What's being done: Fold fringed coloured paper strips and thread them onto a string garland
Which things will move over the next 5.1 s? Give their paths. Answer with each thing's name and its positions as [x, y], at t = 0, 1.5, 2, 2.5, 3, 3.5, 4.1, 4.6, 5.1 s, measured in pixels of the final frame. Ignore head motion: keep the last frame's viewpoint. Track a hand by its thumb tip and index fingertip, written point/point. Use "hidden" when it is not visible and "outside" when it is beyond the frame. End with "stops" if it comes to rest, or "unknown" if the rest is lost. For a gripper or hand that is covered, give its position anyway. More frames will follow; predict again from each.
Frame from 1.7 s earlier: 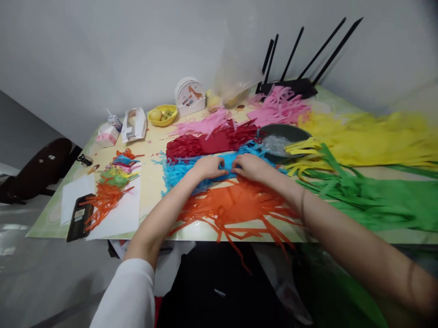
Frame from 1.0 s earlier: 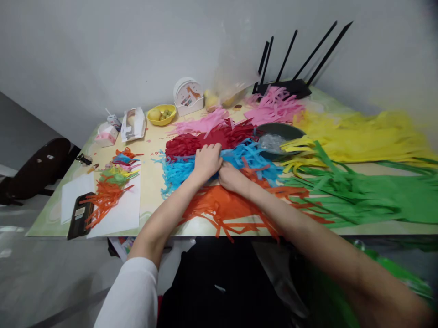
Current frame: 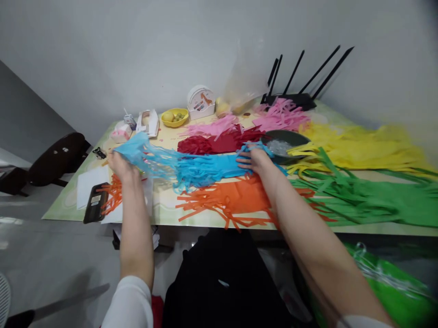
blue fringed paper strip: [138, 150] [213, 197] [221, 200] [227, 205] [222, 202] stops
left hand: [120, 145]/[121, 149] [189, 201]/[198, 191] [191, 211]/[203, 200] [213, 207]/[205, 212] [203, 199]/[208, 199] [207, 207]/[206, 214] [212, 206]/[211, 206] [205, 204]/[209, 206] [211, 205]/[208, 207]
right hand: [248, 140]/[238, 145] [236, 198]/[226, 191] [251, 201]/[242, 211] [246, 219]/[227, 181] [241, 201]/[232, 200] [244, 204]/[234, 209] [236, 205]/[238, 209] [240, 203]/[234, 206] [237, 205]/[237, 205]

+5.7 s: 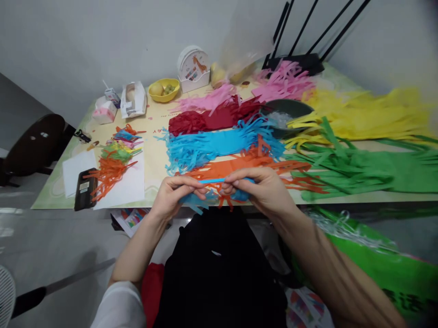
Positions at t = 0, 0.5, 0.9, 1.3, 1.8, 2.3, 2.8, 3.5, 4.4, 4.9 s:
blue fringed paper strip: [213, 181] [214, 196] [213, 199] [208, 193] [204, 186] [210, 200] [211, 206] stops
left hand: [199, 187]/[203, 187] [209, 199]/[213, 198] [203, 197]/[211, 196] [201, 189]/[210, 184] [184, 186]/[191, 184] [206, 176]/[207, 180] [206, 180]/[207, 184] [201, 182]/[201, 187] stops
right hand: [228, 183]/[226, 181] [232, 203]/[218, 207] [216, 200]/[211, 204] [211, 196]/[208, 200] [241, 144]/[234, 146] [264, 123]/[268, 124] [286, 115]/[281, 115] [275, 122]/[275, 124] [293, 112]/[293, 109] [277, 124]/[275, 125]

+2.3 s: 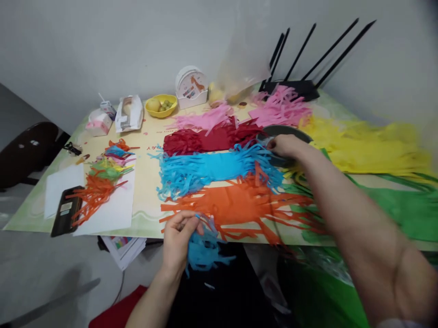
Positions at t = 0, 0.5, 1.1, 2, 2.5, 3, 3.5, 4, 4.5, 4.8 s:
blue fringed paper strip: [202, 246] [202, 253] [199, 254] [199, 251] [200, 250] [202, 253] [200, 256] [200, 263] stops
small clear plastic fastener: hidden hidden hidden hidden hidden hidden [286, 137] [295, 135] [254, 183] [208, 230]
left hand: [198, 216]/[200, 218] [198, 219]/[199, 222] [193, 223]/[192, 225] [192, 224]/[192, 225] [193, 221]/[192, 223] [194, 222]/[193, 226] [193, 225]/[192, 229] [193, 231]/[194, 231] [195, 232]/[198, 232] [203, 231]/[206, 231]
right hand: [262, 148]/[266, 149] [284, 144]/[279, 143] [273, 149]/[273, 150] [292, 145]/[292, 142] [275, 151]/[273, 152] [278, 152]/[275, 153] [284, 138]/[285, 139] [296, 132]/[294, 136] [260, 185]/[256, 182] [217, 230]/[213, 226]

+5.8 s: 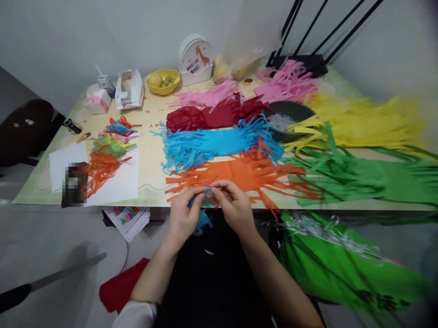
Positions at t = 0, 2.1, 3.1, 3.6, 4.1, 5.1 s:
blue fringed paper strip: [202, 210] [192, 227] [111, 181] [104, 179] stops
red fringed paper strip: [220, 113] [220, 113] [220, 113] [209, 115] [221, 116] [219, 105]
left hand: [204, 194]/[209, 191] [206, 202]/[204, 200] [122, 169]/[123, 167] [190, 122]/[192, 122] [218, 131]/[215, 127] [214, 97]/[215, 98]
right hand: [211, 189]/[210, 188] [205, 200]/[207, 196] [209, 201]/[205, 200] [227, 117]/[223, 118] [228, 127]/[226, 131] [210, 122]/[211, 119]

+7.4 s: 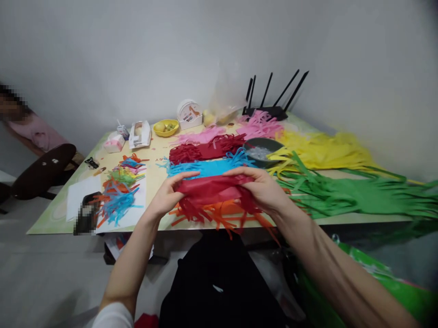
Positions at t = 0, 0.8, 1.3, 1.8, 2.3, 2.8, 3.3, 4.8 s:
left hand: [187, 193]/[198, 174] [187, 198]/[198, 183] [210, 209]/[208, 195] [195, 192]/[210, 184] [202, 197]/[204, 177] [192, 195]/[199, 178] [185, 201]/[189, 205] [204, 195]/[206, 195]
right hand: [234, 188]/[223, 177] [247, 193]/[231, 200] [245, 194]/[226, 199] [235, 192]/[232, 186] [232, 189]/[231, 188] [236, 192]/[229, 194] [244, 194]/[237, 202] [232, 197]/[227, 197]

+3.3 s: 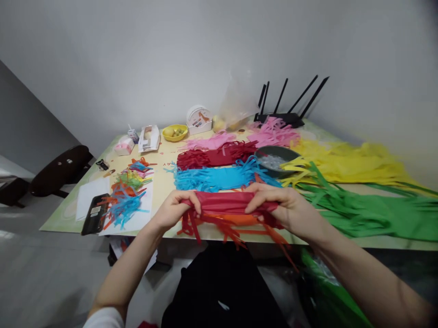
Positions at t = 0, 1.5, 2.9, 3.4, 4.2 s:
red fringed paper strip: [223, 202] [225, 208] [224, 204] [223, 211] [223, 207]
left hand: [192, 211]/[196, 215] [213, 205]/[214, 205] [211, 203]/[213, 203] [212, 210]/[214, 206] [212, 209]/[217, 208]
right hand: [256, 208]/[248, 216] [242, 210]/[237, 209] [243, 207]/[238, 204] [239, 212]/[237, 217] [235, 209]/[229, 207]

